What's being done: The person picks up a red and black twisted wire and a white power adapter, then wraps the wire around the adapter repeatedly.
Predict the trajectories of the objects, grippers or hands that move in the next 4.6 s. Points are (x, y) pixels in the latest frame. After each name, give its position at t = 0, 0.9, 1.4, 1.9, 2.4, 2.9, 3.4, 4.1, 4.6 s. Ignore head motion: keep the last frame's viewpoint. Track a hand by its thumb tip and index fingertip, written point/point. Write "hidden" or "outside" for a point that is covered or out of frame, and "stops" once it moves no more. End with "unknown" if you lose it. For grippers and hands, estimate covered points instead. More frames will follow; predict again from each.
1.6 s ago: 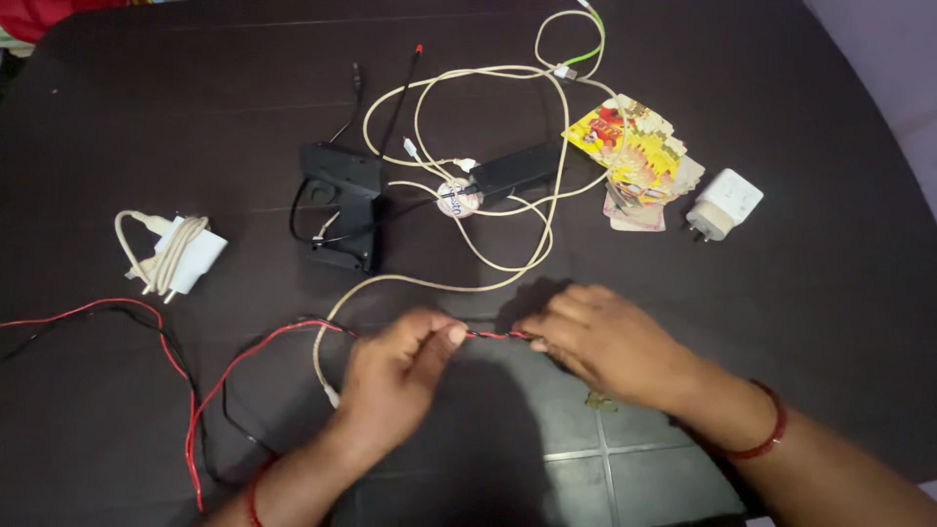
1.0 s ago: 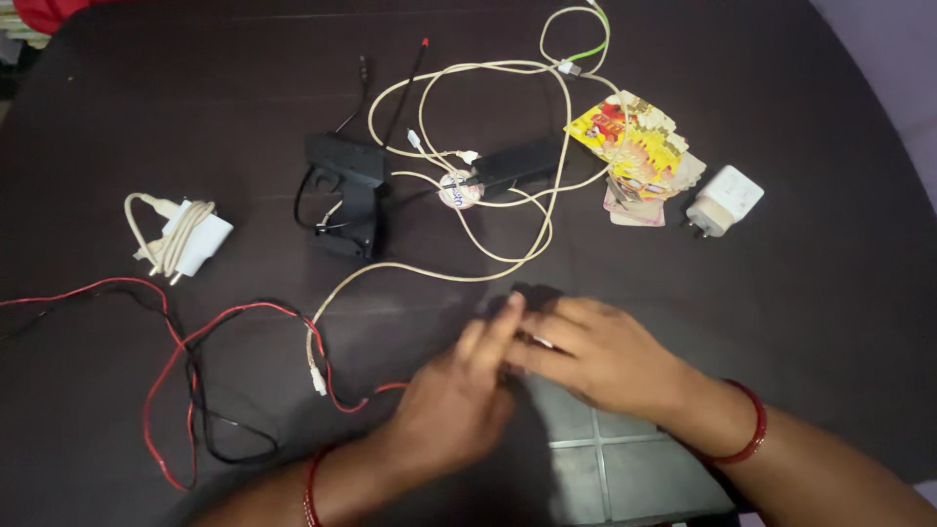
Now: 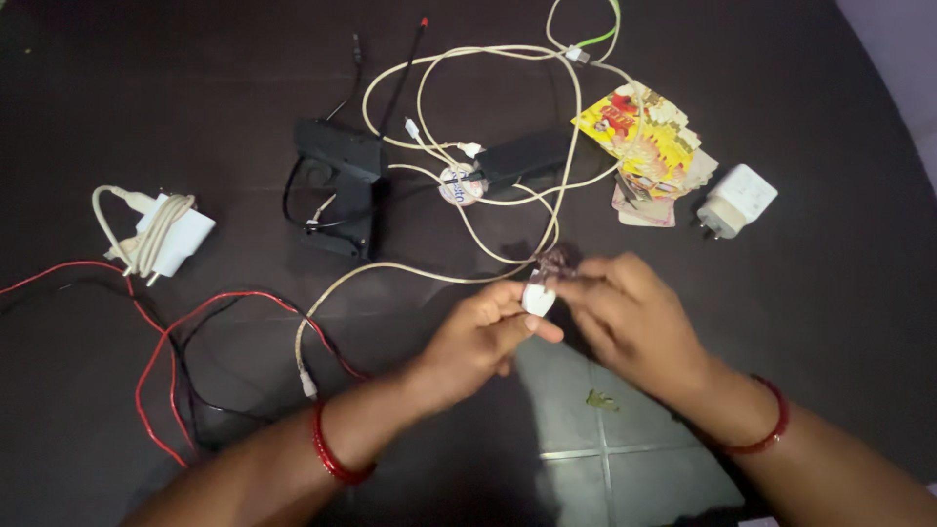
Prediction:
small maroon cloth: (553, 263) (554, 272) (552, 286) (532, 312) (573, 273) (549, 281) (578, 280) (528, 300) (558, 266)
left hand: (533, 317)/(545, 309) (535, 320)/(551, 312) (528, 323)/(542, 323) (545, 331)/(556, 319) (530, 316)/(548, 321) (533, 322)/(547, 321) (533, 317)/(540, 309) (536, 321)/(546, 315) (544, 333)/(550, 320)
right hand: (569, 314)/(546, 286) (571, 325)/(547, 284) (569, 322)/(562, 299) (555, 361)/(539, 340) (592, 305)/(581, 287) (575, 312)/(560, 295) (584, 296)/(581, 263) (558, 344)/(527, 311) (583, 307)/(557, 275)

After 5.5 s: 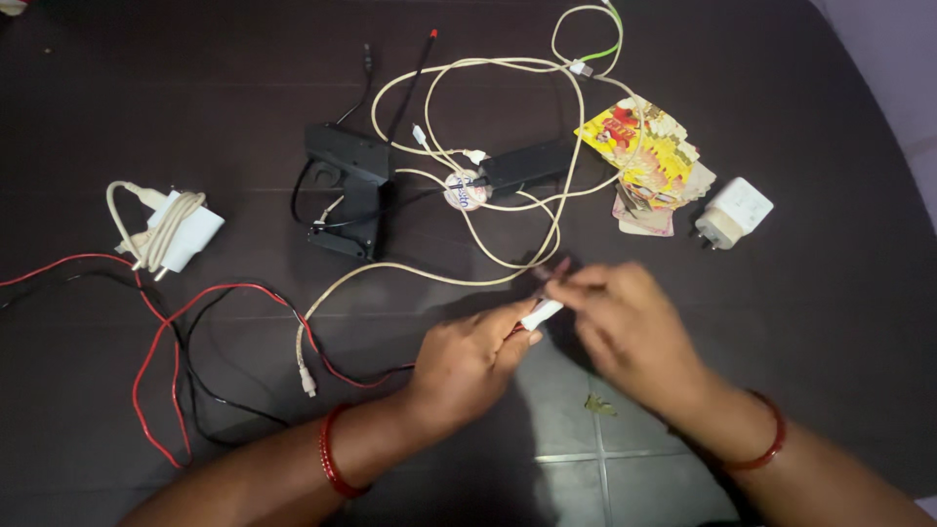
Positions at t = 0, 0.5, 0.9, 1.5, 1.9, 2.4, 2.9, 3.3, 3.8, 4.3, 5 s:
red and black twisted wire: (202, 296) (210, 294) (209, 295) (206, 305) (206, 302) (217, 298) (221, 297) (217, 300) stops
small maroon cloth: (553, 274) (542, 304) (588, 299) (546, 279) (558, 272) (548, 288) (572, 275) (543, 298) (567, 288) (542, 289) (545, 284)
left hand: (536, 334)/(533, 302) (540, 343)/(547, 318) (546, 342)/(548, 349) (516, 301)/(536, 319) (516, 304)/(538, 322) (512, 306)/(535, 330) (532, 321)/(541, 324) (534, 330)/(542, 333) (545, 334)/(545, 337) (533, 325)/(542, 331) (533, 328)/(543, 327)
right hand: (582, 321)/(554, 286) (577, 320)/(550, 291) (597, 283)/(577, 273) (566, 324)/(538, 294) (576, 302)/(565, 274) (580, 323)/(558, 306) (587, 281)/(591, 270) (574, 312)/(554, 301) (583, 281)/(568, 266) (563, 343)/(533, 313) (568, 328)/(548, 303)

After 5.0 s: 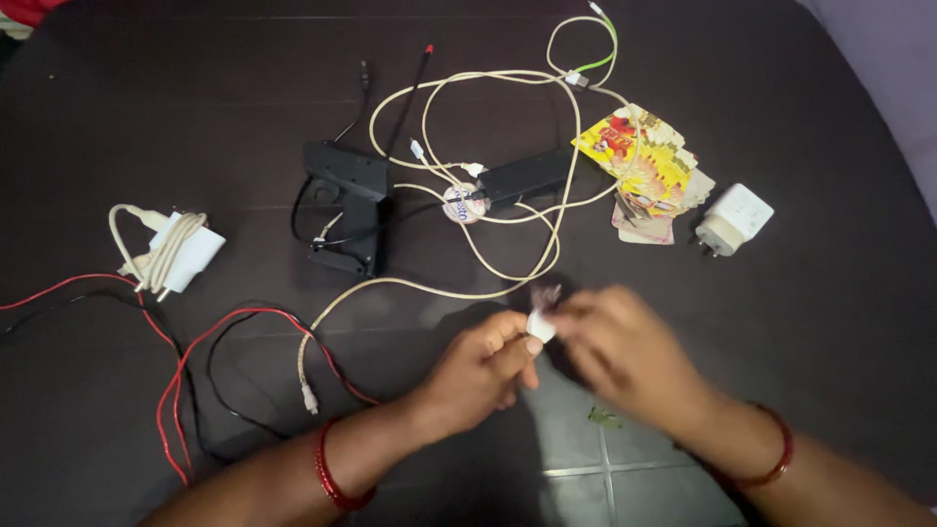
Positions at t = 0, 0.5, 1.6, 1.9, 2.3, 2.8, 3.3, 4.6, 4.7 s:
white two-pin plug: (540, 326) (551, 306) (544, 334) (544, 332) (553, 311) (555, 341) (546, 336) (546, 319) (545, 345)
small maroon cloth: (546, 299) (533, 315) (539, 306) (533, 319) (534, 324) (555, 308) (549, 311) (535, 331) (543, 317)
left hand: (535, 343)/(545, 341) (534, 343)/(546, 341) (537, 347)/(547, 347) (535, 347)/(547, 342) (536, 346)/(545, 350) (543, 362)/(553, 353) (538, 351)/(549, 353) (530, 331)/(513, 378) (531, 334)/(516, 377)
right hand: (570, 343)/(549, 318) (559, 368)/(541, 348) (568, 344)/(554, 313) (568, 347)/(546, 317) (565, 375)/(529, 344) (592, 344)/(558, 313) (573, 346)/(550, 315) (567, 370)/(543, 341) (574, 351)/(554, 326)

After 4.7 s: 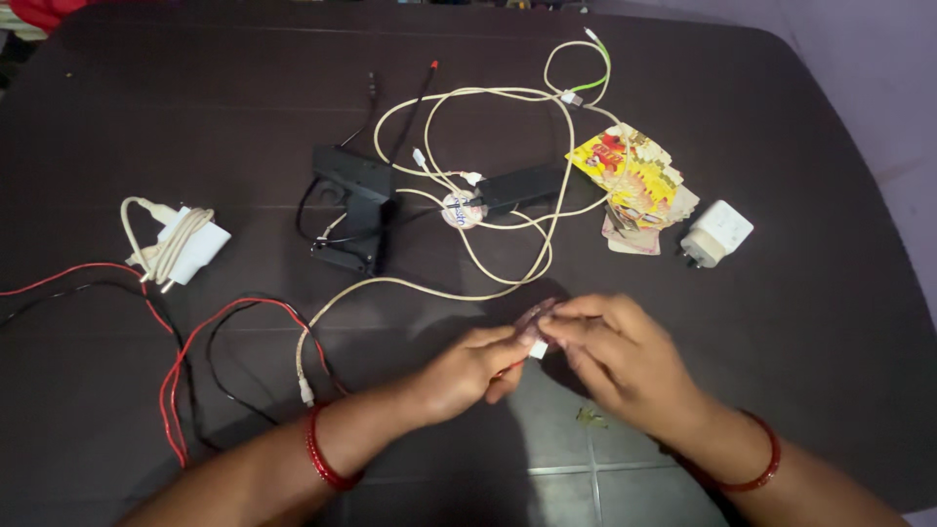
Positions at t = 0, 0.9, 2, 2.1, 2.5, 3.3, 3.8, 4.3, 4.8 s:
white two-pin plug: (537, 346) (527, 324) (535, 319) (533, 341) (535, 347) (537, 338) (538, 340) (537, 338) (557, 342)
small maroon cloth: (536, 316) (519, 322) (518, 322) (530, 313) (550, 327) (575, 331) (569, 357) (568, 352) (565, 321)
left hand: (524, 334)/(508, 375) (536, 354)/(512, 396) (532, 345)/(534, 373) (530, 350)/(545, 368) (536, 369)/(542, 376) (549, 360)/(536, 370) (542, 353)/(539, 359) (541, 355)/(531, 362) (548, 366)/(554, 356)
right hand: (564, 349)/(545, 325) (561, 368)/(528, 335) (551, 364)/(533, 346) (562, 337)/(547, 317) (562, 342)/(545, 331) (567, 335)/(573, 331) (582, 331)/(543, 323) (563, 325)/(552, 334) (566, 300)/(570, 321)

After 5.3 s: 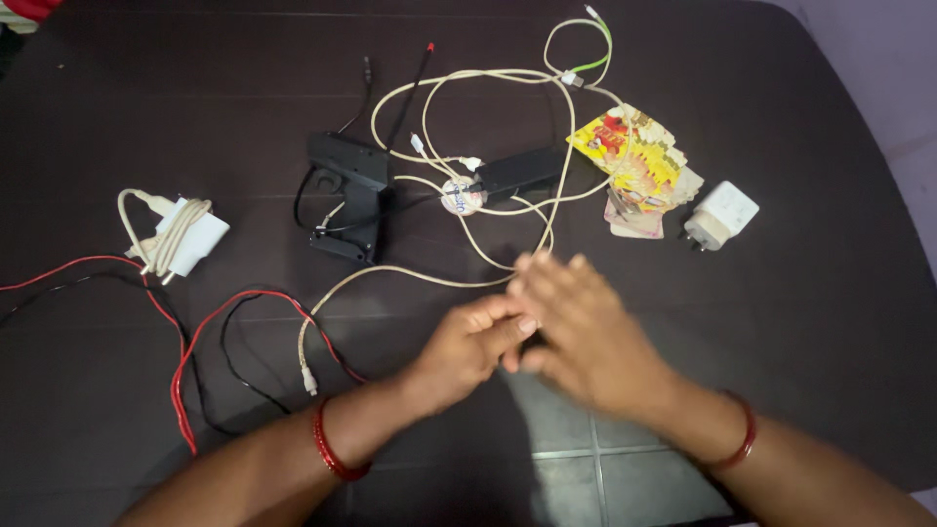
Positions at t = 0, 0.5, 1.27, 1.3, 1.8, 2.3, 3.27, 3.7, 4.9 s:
white two-pin plug: (548, 322) (538, 317) (540, 301) (544, 302) (554, 291) (547, 294) (534, 300) (537, 315) (531, 328)
red and black twisted wire: (217, 309) (219, 310) (222, 311) (222, 312) (226, 311) (223, 309) (222, 312) (225, 309) (210, 290)
small maroon cloth: hidden hidden (555, 279) (564, 281) (527, 299) (538, 292) (558, 278) (544, 285) (526, 297)
left hand: (523, 324)/(535, 326) (529, 323)/(537, 331) (527, 321)/(540, 317) (528, 323)/(541, 316) (526, 325)/(540, 327) (537, 336)/(538, 335) (521, 309)/(533, 327) (540, 342)/(546, 348) (537, 342)/(511, 319)
right hand: (520, 359)/(515, 281) (572, 335)/(541, 309) (580, 315)/(548, 288) (586, 299)/(557, 272) (563, 345)/(525, 317) (567, 340)/(531, 313) (574, 335)/(542, 303) (573, 329)/(543, 307) (557, 340)/(531, 315)

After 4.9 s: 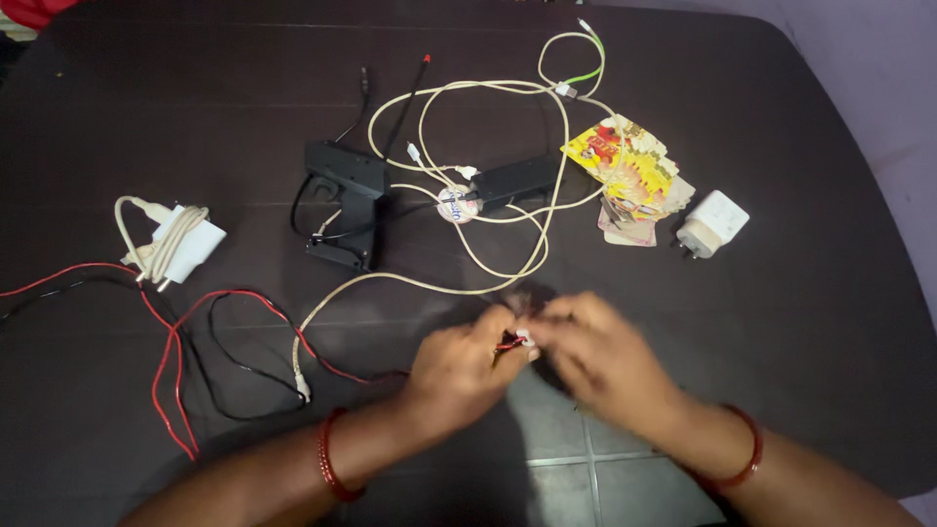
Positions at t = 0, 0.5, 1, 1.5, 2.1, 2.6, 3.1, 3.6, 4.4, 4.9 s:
white two-pin plug: (526, 337) (539, 307) (547, 311) (536, 324) (539, 322) (547, 326) (538, 312) (535, 316) (580, 252) (592, 270)
red and black twisted wire: (206, 299) (212, 304) (213, 309) (216, 309) (222, 303) (217, 307) (211, 311) (210, 316) (258, 323) (264, 319)
small maroon cloth: (520, 306) (515, 308) (524, 332) (548, 305) (549, 299) (576, 328) (573, 315) (548, 343) (572, 311) (572, 319)
left hand: (531, 351)/(506, 328) (526, 343)/(527, 324) (530, 345)/(532, 320) (531, 344)/(529, 321) (535, 341)/(529, 314) (537, 351)/(531, 317) (530, 338)/(524, 315) (532, 343)/(543, 330) (536, 346)/(532, 341) (543, 355)/(527, 355)
right hand: (550, 349)/(525, 325) (550, 343)/(526, 314) (551, 366)/(527, 331) (569, 324)/(552, 299) (573, 325)/(552, 292) (575, 306)/(559, 300) (575, 299)/(559, 303) (546, 341)/(516, 324) (569, 303)/(549, 310) (580, 312)/(561, 309)

